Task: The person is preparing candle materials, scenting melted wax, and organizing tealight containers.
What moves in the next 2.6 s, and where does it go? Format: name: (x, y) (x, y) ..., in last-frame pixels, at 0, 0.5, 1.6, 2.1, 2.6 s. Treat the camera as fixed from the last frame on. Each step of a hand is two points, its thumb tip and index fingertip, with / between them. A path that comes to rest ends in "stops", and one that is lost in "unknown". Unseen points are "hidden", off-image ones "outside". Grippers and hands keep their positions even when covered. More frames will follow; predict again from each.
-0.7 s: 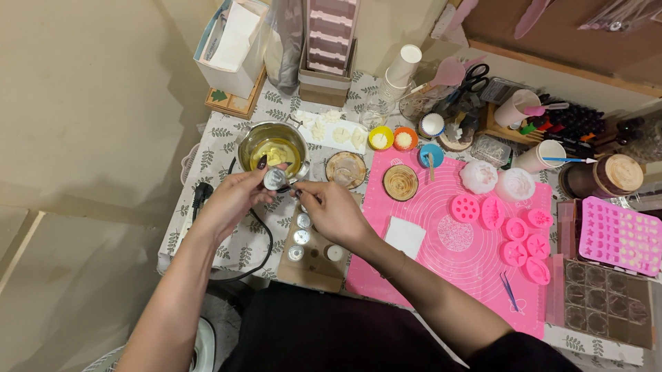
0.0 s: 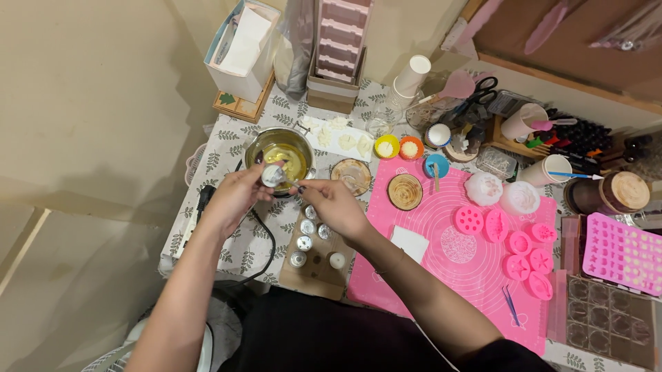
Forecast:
aluminum tealight cup: (272, 176) (267, 169) (272, 157) stops
small metal spoon: (291, 182) (294, 170) (284, 161) (277, 154) (282, 155)
left hand: (260, 164)/(278, 172) (250, 161)/(270, 150) (254, 152)/(279, 147) (253, 153)/(267, 148) (255, 150)/(269, 149)
right hand: (305, 194)/(291, 194) (317, 183)/(304, 181) (299, 173)/(292, 164) (290, 165)/(282, 156) (301, 159)/(290, 154)

